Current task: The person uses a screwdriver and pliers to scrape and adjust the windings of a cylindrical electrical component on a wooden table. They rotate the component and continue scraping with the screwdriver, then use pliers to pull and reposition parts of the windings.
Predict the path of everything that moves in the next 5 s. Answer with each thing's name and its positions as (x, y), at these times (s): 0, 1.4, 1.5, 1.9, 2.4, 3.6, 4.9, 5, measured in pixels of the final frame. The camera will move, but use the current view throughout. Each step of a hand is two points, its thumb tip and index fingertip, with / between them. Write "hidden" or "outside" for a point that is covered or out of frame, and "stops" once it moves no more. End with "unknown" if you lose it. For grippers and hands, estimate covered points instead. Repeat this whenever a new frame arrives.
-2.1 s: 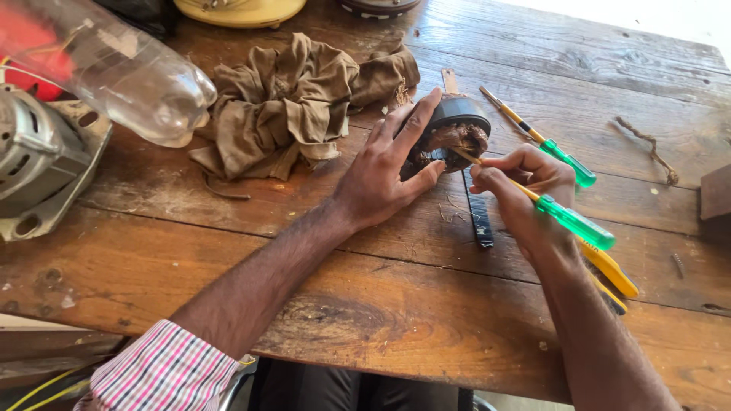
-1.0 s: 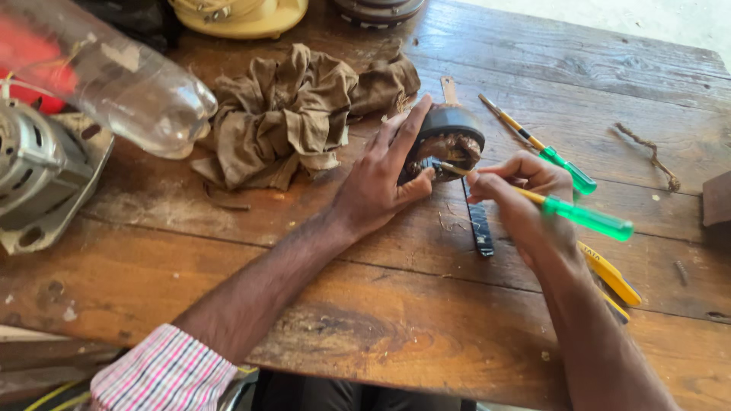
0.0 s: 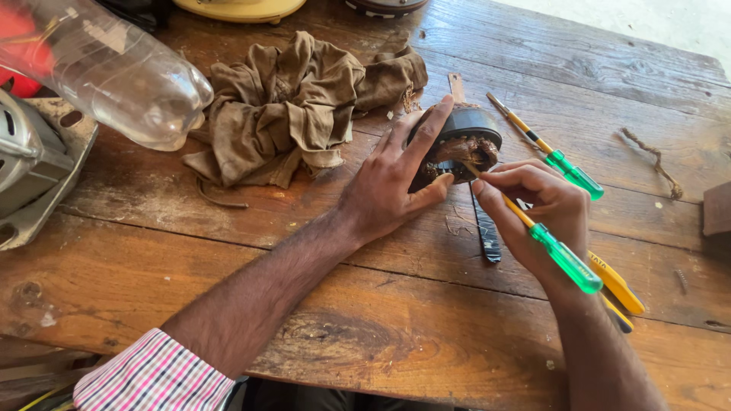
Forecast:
green screwdriver with plain yellow shaft: (527, 221) (520, 217) (527, 224) (504, 231) (503, 233) (589, 216) (554, 175) (554, 175)
yellow-handled pliers: (595, 266) (595, 266) (595, 266) (595, 266) (595, 266) (595, 266) (595, 266) (580, 256)
left hand: (455, 180)/(444, 103) (451, 175)/(440, 98) (454, 176)/(442, 100) (466, 193)/(450, 107) (467, 192)/(461, 113) (465, 192)/(468, 121) (450, 181)/(420, 109) (452, 184)/(422, 108)
right hand: (480, 184)/(485, 178) (479, 181)/(471, 189) (483, 184)/(480, 196) (471, 186)/(476, 206) (472, 187)/(474, 198) (539, 171)/(517, 178) (542, 237)/(575, 228) (545, 261)/(583, 261)

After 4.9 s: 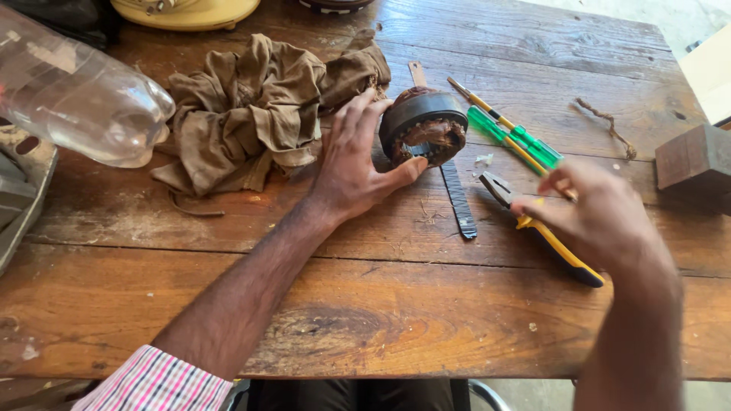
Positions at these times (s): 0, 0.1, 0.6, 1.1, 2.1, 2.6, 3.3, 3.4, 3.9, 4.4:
yellow-handled pliers: (541, 228) (543, 220) (521, 250) (493, 204) (465, 195) (525, 216) stops
left hand: (421, 167)/(385, 100) (423, 169)/(386, 99) (430, 171)/(397, 93) (435, 172)/(399, 87) (431, 172)/(388, 91) (431, 172)/(389, 91) (424, 170)/(389, 91) (423, 169)/(395, 90) (430, 177)/(419, 102) (420, 174)/(416, 101)
right hand: (514, 209)/(543, 197) (520, 232)/(554, 228) (515, 252)/(534, 254) (486, 224)/(499, 201) (462, 212)/(474, 225) (518, 246)/(526, 222) (532, 154)/(545, 140) (524, 148)/(543, 118) (525, 117)/(537, 97) (523, 157)/(533, 138)

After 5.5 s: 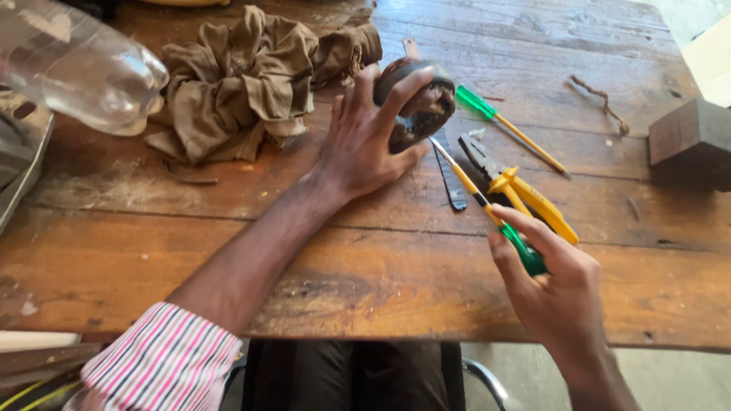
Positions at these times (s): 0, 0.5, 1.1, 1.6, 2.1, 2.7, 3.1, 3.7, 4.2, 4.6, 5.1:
black motor stator with copper windings: (416, 103) (416, 101) (417, 99) (417, 93) (415, 95) (416, 95) (429, 116) (430, 119) (422, 121) (405, 112) (404, 114)
green screwdriver with black-banded yellow shaft: (484, 207) (479, 191) (484, 183) (471, 176) (473, 177) (469, 178) (453, 166) (557, 142) (501, 107) stops
left hand: (423, 155)/(423, 74) (434, 152)/(425, 71) (435, 150)/(424, 66) (431, 137)/(422, 61) (426, 137)/(418, 59) (428, 132)/(425, 59) (434, 151)/(439, 77) (432, 159)/(441, 82) (405, 162)/(428, 78) (389, 150)/(390, 59) (386, 150)/(373, 64)
right hand: (496, 239)/(500, 210) (479, 214)/(480, 185) (487, 212)/(486, 187) (471, 203)/(469, 178) (476, 202)/(475, 181) (474, 206)/(471, 182) (457, 191)/(453, 162) (570, 151)/(574, 143) (509, 124)/(513, 113) (491, 113)/(505, 99) (400, 156)/(432, 73)

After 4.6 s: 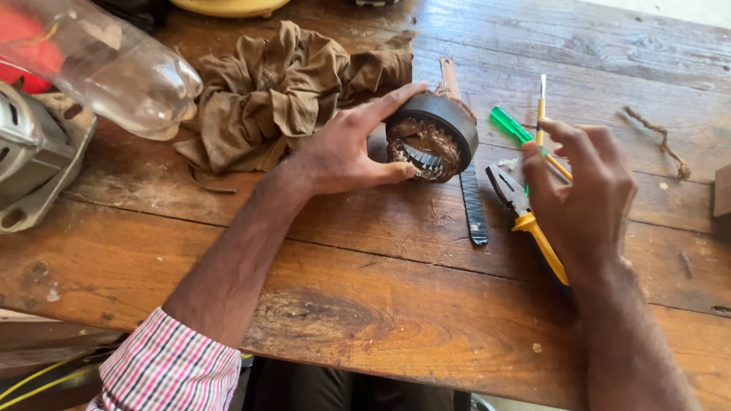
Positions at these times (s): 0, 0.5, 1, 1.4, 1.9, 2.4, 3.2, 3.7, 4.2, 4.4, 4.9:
left hand: (412, 173)/(421, 81) (409, 173)/(403, 85) (396, 171)/(395, 145) (394, 169)/(391, 146) (413, 178)/(404, 143) (426, 175)/(402, 142) (425, 188)/(409, 154) (415, 177)/(401, 170) (417, 170)/(402, 150) (412, 165)/(401, 121) (406, 166)/(405, 90)
right hand: (526, 144)/(543, 130) (421, 181)/(462, 100) (411, 187)/(459, 103) (408, 189)/(456, 110) (427, 165)/(474, 113) (428, 152)/(473, 115) (444, 155)/(473, 107) (453, 155)/(468, 103) (455, 153)/(471, 101) (454, 155)/(470, 102) (449, 162)/(455, 119)

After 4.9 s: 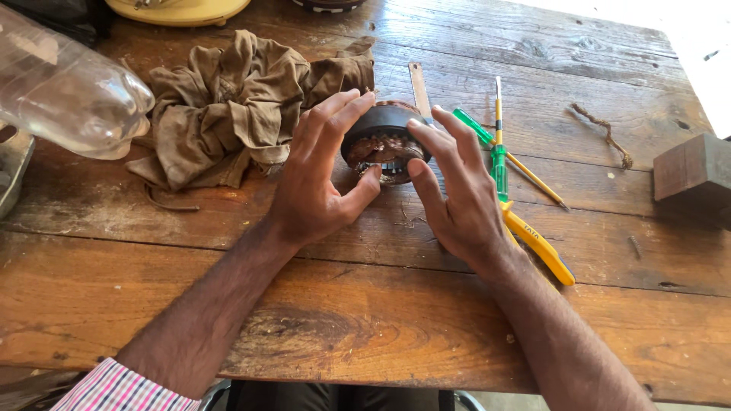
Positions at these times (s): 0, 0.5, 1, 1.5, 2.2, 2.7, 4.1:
left hand: (374, 172)/(367, 98) (357, 168)/(372, 108) (376, 159)/(374, 108) (370, 157)/(369, 137) (384, 162)/(383, 131) (381, 158)/(378, 128) (358, 154)/(347, 140)
right hand: (415, 165)/(418, 124) (405, 176)/(422, 137) (406, 176)/(421, 137) (407, 176)/(423, 136) (412, 173)/(427, 136) (410, 175)/(422, 137) (395, 186)/(409, 126)

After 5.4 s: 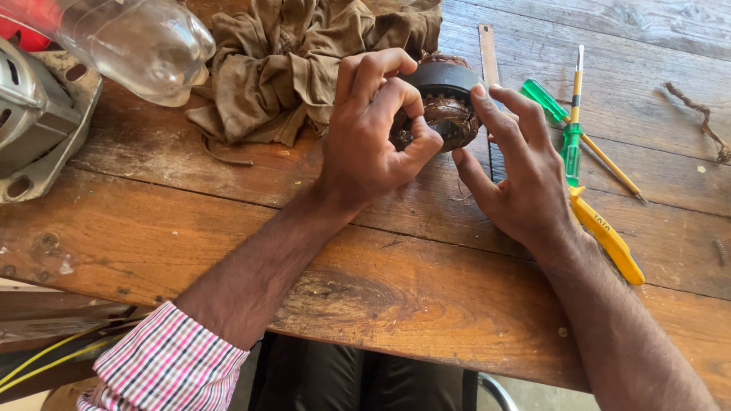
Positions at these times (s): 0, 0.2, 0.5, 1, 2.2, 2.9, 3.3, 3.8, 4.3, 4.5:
left hand: (422, 125)/(409, 115) (423, 110)/(414, 97) (420, 116)/(414, 89) (425, 115)/(422, 105) (414, 81)/(408, 64) (405, 80)/(400, 53) (432, 142)/(435, 60) (426, 170)/(434, 64) (418, 170)/(433, 63) (416, 169)/(432, 63)
right hand: (456, 156)/(477, 89) (457, 157)/(478, 90) (459, 156)/(478, 90) (459, 156)/(479, 89) (457, 156)/(477, 87) (458, 158)/(478, 89) (459, 150)/(495, 78) (456, 153)/(487, 83) stops

